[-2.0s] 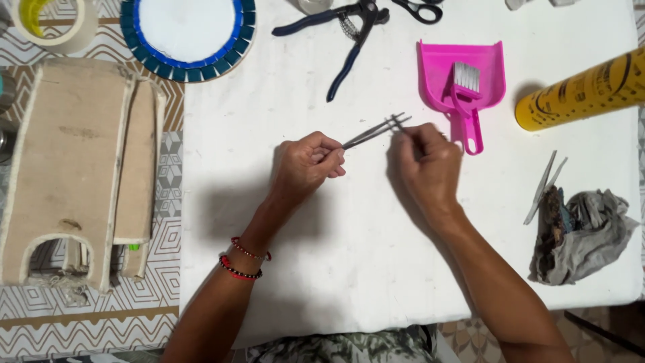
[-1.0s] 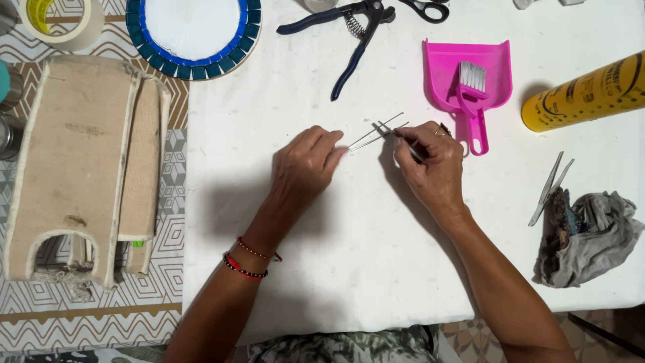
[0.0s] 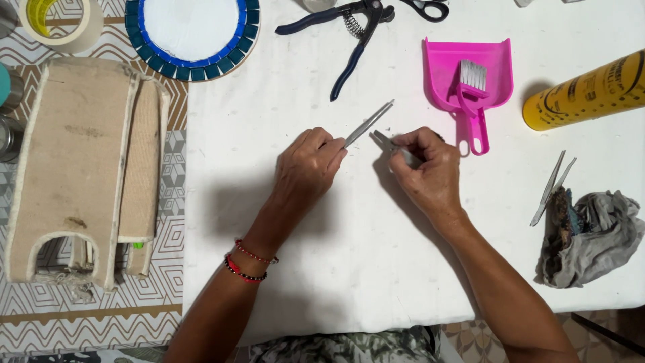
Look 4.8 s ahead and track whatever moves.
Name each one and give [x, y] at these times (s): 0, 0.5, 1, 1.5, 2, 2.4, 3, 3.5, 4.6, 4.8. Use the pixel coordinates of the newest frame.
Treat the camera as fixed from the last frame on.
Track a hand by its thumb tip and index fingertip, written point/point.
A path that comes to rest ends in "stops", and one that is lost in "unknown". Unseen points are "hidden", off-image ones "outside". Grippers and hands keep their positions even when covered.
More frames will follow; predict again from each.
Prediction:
small metal knife: [397, 149] [380, 159] [371, 165] [372, 164] [374, 165] [379, 161] [374, 164] [371, 165] [357, 174] [359, 173]
left hand: [342, 150]/[341, 146] [338, 150]/[340, 153] [340, 152]/[338, 155] [337, 150]/[333, 160] [338, 150]/[332, 161] [337, 150]/[331, 161] [338, 151]/[332, 159] [339, 152]/[332, 160] [331, 166]/[325, 171] [327, 157]/[323, 171]
right hand: [397, 152]/[396, 142] [371, 159]/[370, 155] [365, 166]/[366, 164] [366, 166]/[368, 162] [367, 166]/[370, 161] [372, 160]/[373, 158] [368, 167]/[368, 162] [365, 169]/[367, 164] [352, 178]/[353, 174] [355, 177]/[356, 173]

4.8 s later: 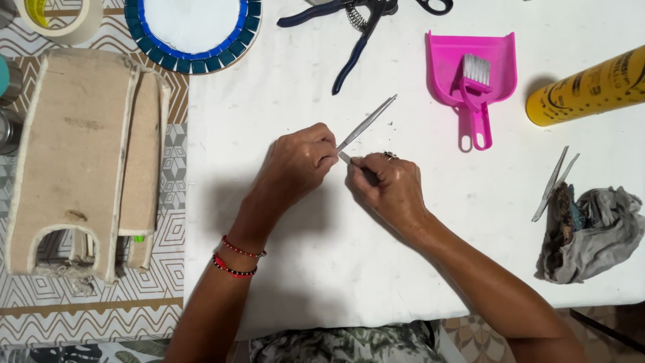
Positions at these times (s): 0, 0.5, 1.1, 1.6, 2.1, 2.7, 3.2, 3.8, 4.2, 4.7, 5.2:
long metal tweezers: [364, 125] [361, 128] [360, 128] [363, 129] [365, 127] [362, 130] [371, 102] [393, 130] [323, 93] [312, 97] [312, 97]
small metal knife: [360, 168] [408, 121] [405, 128] [379, 154] [370, 161] [396, 142] [428, 117] [380, 136] [408, 151] [417, 167] [426, 183]
small pink brush: [475, 87] [475, 87] [475, 87] [475, 87] [475, 87] [475, 87] [475, 87] [475, 87] [475, 87] [473, 84] [487, 64]
left hand: [328, 152]/[324, 166] [321, 152]/[321, 170] [324, 152]/[323, 169] [322, 153]/[320, 170] [324, 152]/[319, 166] [337, 156]/[334, 140] [341, 134]/[339, 129] [362, 152]/[360, 146] [302, 116]/[298, 119] [483, 170]/[455, 133] [460, 130]/[445, 122]
right hand: [356, 172]/[357, 168] [407, 125]/[408, 119] [399, 131]/[401, 125] [370, 156]/[370, 151] [363, 168]/[362, 160] [392, 144]/[392, 136] [416, 123]/[413, 108] [384, 135]/[378, 133] [423, 167]/[408, 151] [448, 104]/[481, 59] [490, 63]/[483, 56]

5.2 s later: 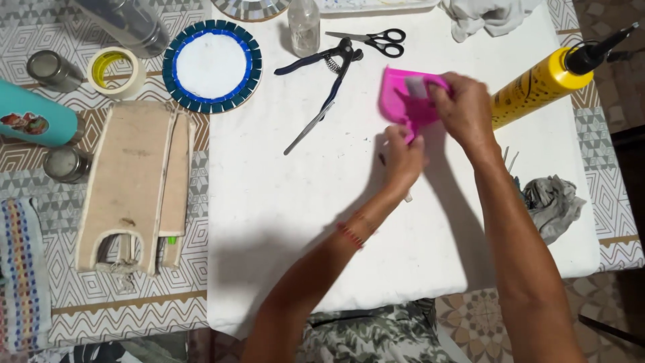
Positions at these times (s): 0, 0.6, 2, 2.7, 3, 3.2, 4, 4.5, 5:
pink dustpan: [412, 101] [348, 199] [301, 197] [306, 200] [304, 200] [301, 204] [277, 209] [278, 210] [297, 225]
small pink brush: [430, 88] [333, 108] [343, 113] [365, 126] [329, 184] [373, 128] [291, 156] [297, 131] [345, 155]
left hand: [418, 137]/[407, 133] [327, 227]/[315, 237] [284, 230]/[285, 228] [291, 234]/[292, 249] [290, 232]/[288, 250] [281, 236]/[291, 245] [266, 245]/[273, 255] [267, 246]/[274, 260] [279, 255]/[269, 274]
right hand: [429, 86]/[424, 82] [341, 111]/[358, 91] [338, 120]/[337, 115] [366, 135]/[358, 129] [333, 190]/[328, 194] [372, 136]/[365, 126] [288, 159]/[281, 157] [298, 133]/[289, 126] [339, 149]/[340, 173]

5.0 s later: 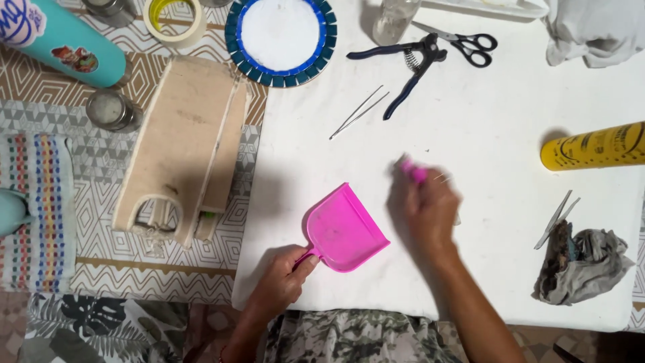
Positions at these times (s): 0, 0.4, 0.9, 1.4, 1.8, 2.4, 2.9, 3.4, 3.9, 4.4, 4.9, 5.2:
long metal tweezers: [359, 114] [359, 114] [359, 114] [359, 114] [359, 114] [343, 106] [360, 111] [405, 153] stops
pink dustpan: [344, 231] [391, 158] outside [504, 67] [491, 142] stops
small pink brush: [413, 171] [484, 157] [512, 141] [535, 138] [501, 131] [496, 136] stops
clear spray bottle: [395, 19] [395, 19] [395, 19] [395, 19] [395, 19] [395, 19] [409, 22] [561, 195] [549, 203] [529, 193] [537, 193] [525, 209]
white cloth: [595, 30] [595, 30] [595, 30] [595, 30] [595, 30] [595, 30] [595, 30] [595, 30] [616, 4] [603, 1] [483, 65] [405, 107]
left hand: [317, 256]/[303, 273] [366, 195]/[356, 195] outside [482, 89]/[466, 89] [406, 149]/[409, 138] [326, 138]/[325, 128] [328, 135]/[333, 134] [428, 121]/[408, 119] [563, 39]/[626, 18] [556, 46]/[615, 6] unknown
right hand: [410, 166]/[403, 190] [485, 156]/[488, 154] [517, 145]/[526, 136] [541, 149]/[558, 135] [500, 143]/[501, 132] [394, 15]/outside [393, 26]/[408, 5] [584, 170]/[599, 170] [572, 199]/[610, 171] [533, 187]/[571, 163] [536, 185]/[570, 163] [527, 198]/[564, 172]

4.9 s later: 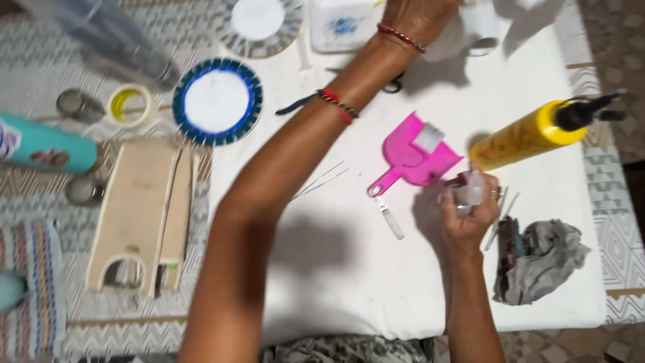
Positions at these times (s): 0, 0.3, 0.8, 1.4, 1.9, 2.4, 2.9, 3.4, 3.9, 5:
long metal tweezers: [319, 183] [319, 183] [308, 189] [255, 186] [308, 198] [300, 201] [300, 201] [300, 200] [301, 202] [312, 196]
clear spray bottle: [461, 197] [442, 217] [348, 240] [349, 223] [346, 253] [337, 255] [332, 257] [352, 258] [325, 265] [444, 96]
white cloth: [388, 93] [323, 143] [286, 167] [283, 180] [295, 189] stops
right hand: [446, 191]/[471, 166] [434, 205]/[458, 176] [345, 217]/[343, 193] [340, 200]/[346, 188] [344, 228]/[346, 218] [330, 232]/[331, 228] [326, 235]/[328, 232] [349, 231]/[350, 222] [319, 246]/[324, 239] [451, 71]/[510, 53]

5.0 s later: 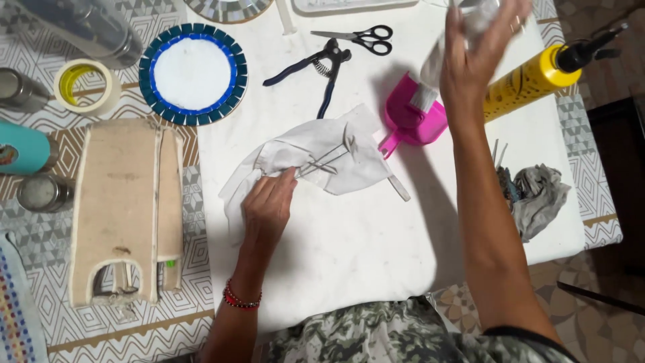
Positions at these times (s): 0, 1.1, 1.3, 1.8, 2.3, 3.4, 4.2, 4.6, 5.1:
long metal tweezers: [322, 161] [283, 143] [295, 138] [284, 141] [321, 155] [327, 157] [329, 165] [335, 165] [329, 164]
clear spray bottle: [451, 42] [436, 37] stops
stained grey rag: [534, 200] [544, 196] [499, 201] [331, 164] [319, 177] [323, 177] [327, 170] [338, 164] [333, 162]
left hand: [295, 178]/[294, 172] [280, 179]/[297, 194] [287, 171]/[302, 190] [279, 175]/[289, 188] [312, 183]/[307, 189] [310, 189]/[307, 188] [315, 192]/[308, 198] stops
right hand: [454, 17]/outside [573, 203]/[580, 189] [520, 152]/[520, 140] [342, 162]/[334, 154] [312, 174]/[313, 171] [323, 172]/[325, 171] [330, 162]/[331, 161] [348, 141]/[347, 141] [342, 149]/[347, 147]

